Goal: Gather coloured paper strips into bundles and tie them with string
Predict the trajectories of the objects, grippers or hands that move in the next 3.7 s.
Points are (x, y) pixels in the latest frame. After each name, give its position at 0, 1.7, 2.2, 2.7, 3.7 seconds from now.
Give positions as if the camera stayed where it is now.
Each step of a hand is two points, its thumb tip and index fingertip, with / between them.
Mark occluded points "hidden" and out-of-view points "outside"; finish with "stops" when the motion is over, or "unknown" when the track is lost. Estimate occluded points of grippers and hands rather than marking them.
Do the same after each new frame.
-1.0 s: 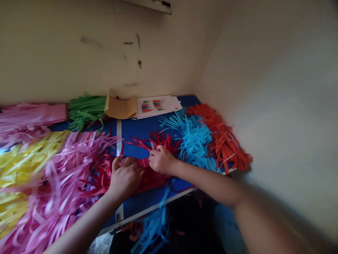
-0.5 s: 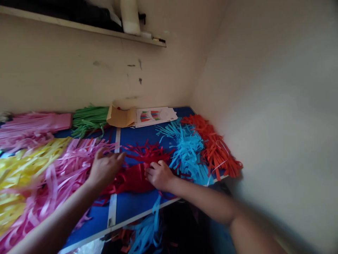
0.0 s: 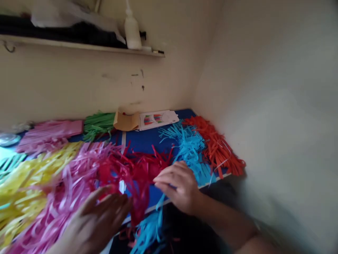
red paper strip bundle: (138, 198) (150, 219) (150, 218) (152, 229) (156, 227)
left hand: (120, 209)/(130, 198) (141, 199)/(145, 203) (149, 199)/(150, 198) (156, 203)/(158, 203) (159, 214)/(159, 213)
right hand: (155, 182)/(151, 181) (172, 144)/(170, 144) (167, 152)/(165, 151) (158, 199)/(159, 195) (162, 208)/(163, 207)

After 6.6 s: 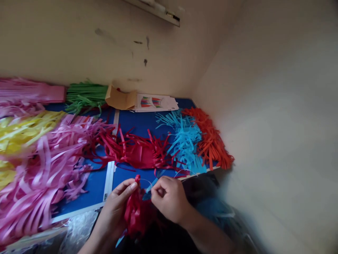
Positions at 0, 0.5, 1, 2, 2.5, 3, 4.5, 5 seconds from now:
red paper strip bundle: hidden (140, 216) (140, 218) (140, 222) (142, 228) (127, 212) stops
white string: (148, 183) (147, 188) (145, 185) (176, 175) (174, 172) (167, 195) stops
right hand: (157, 189)/(158, 196) (150, 196)/(150, 199) (150, 184)/(148, 186) (144, 191)/(144, 192) (187, 151)/(176, 160) unknown

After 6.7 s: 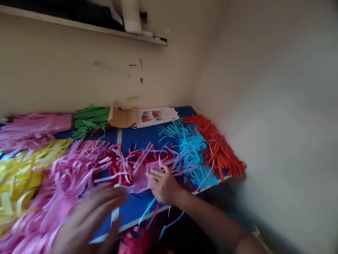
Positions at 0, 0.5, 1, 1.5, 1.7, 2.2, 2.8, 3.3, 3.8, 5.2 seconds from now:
pink paper strip bundle: (140, 179) (148, 174) (148, 175) (145, 178) (145, 179) (145, 178) (145, 177) (145, 175) (143, 173) (147, 173)
left hand: (130, 211)/(136, 191) (142, 186)/(143, 184) (140, 186)/(139, 188) (137, 180)/(137, 184) (136, 177)/(135, 184) (136, 175)/(134, 184) (139, 185)/(140, 187) (135, 180)/(136, 179) (132, 179)/(134, 180) (139, 177)/(140, 178)
right hand: (150, 188)/(147, 185) (155, 180)/(156, 181) (161, 169)/(164, 153) (151, 174)/(153, 175) (151, 172)/(154, 173) (149, 170)/(155, 172) (157, 182)/(151, 177) (155, 175)/(156, 173) (154, 172)/(156, 173) (154, 172)/(156, 172)

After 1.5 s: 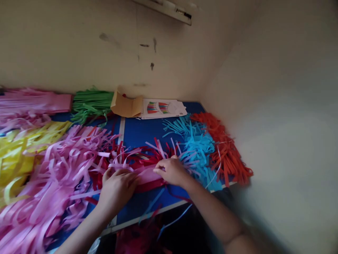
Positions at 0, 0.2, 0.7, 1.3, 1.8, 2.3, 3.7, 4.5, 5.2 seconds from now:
pink paper strip bundle: (146, 174) (146, 175) (146, 174) (147, 173) (147, 170) (145, 168) (149, 169) (145, 170) (148, 167)
left hand: (139, 176)/(137, 180) (137, 172)/(135, 179) (137, 170)/(134, 179) (140, 181)/(141, 183) (136, 175)/(136, 173) (133, 174)/(135, 175) (141, 173)/(142, 174) (137, 169)/(130, 177) (141, 172)/(142, 173)
right hand: (153, 171)/(155, 171) (153, 168)/(156, 170) (151, 166)/(156, 168) (159, 180)/(153, 173) (157, 172)/(158, 169) (156, 168)/(159, 169) (156, 168)/(158, 169) (157, 165)/(162, 167) (154, 167)/(156, 168)

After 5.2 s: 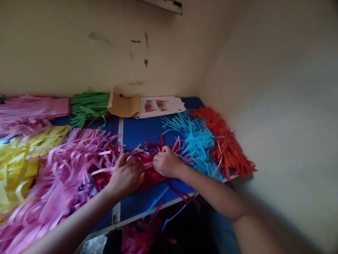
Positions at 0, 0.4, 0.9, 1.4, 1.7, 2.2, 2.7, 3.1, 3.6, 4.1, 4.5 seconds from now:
pink paper strip bundle: (148, 165) (145, 167) (146, 167) (146, 165) (147, 165) (147, 168) (148, 167) (148, 166) (150, 161) (146, 222) (162, 234)
left hand: (141, 171)/(142, 172) (136, 170)/(138, 174) (136, 169)/(135, 172) (136, 170)/(144, 172) (141, 166)/(143, 167) (133, 173)/(138, 173) (138, 167)/(136, 170) (139, 168)/(143, 167) (139, 161)/(144, 163) (117, 230)/(136, 221) (140, 218)/(147, 213)
right hand: (154, 165)/(156, 166) (152, 164)/(154, 167) (157, 163)/(160, 163) (153, 164)/(155, 166) (150, 163)/(153, 163) (156, 164)/(157, 165) (156, 162)/(160, 163) (156, 162)/(156, 163) (151, 168)/(153, 170) (149, 206)/(145, 204) (147, 228)/(152, 220)

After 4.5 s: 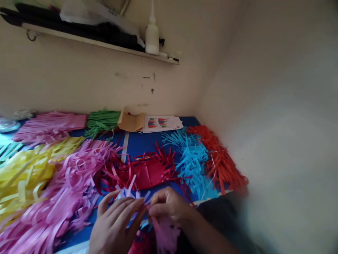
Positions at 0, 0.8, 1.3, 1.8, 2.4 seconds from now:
pink paper strip bundle: (158, 226) (141, 228) (135, 230) (151, 229) (151, 239)
left hand: (141, 210)/(147, 207) (131, 217)/(135, 219) (131, 202)/(132, 202) (154, 208)/(154, 209) (157, 221)/(155, 209)
right hand: (147, 215)/(150, 217) (146, 155)/(144, 156) (149, 160)/(147, 160) (155, 206)/(154, 202) (155, 220)/(156, 209)

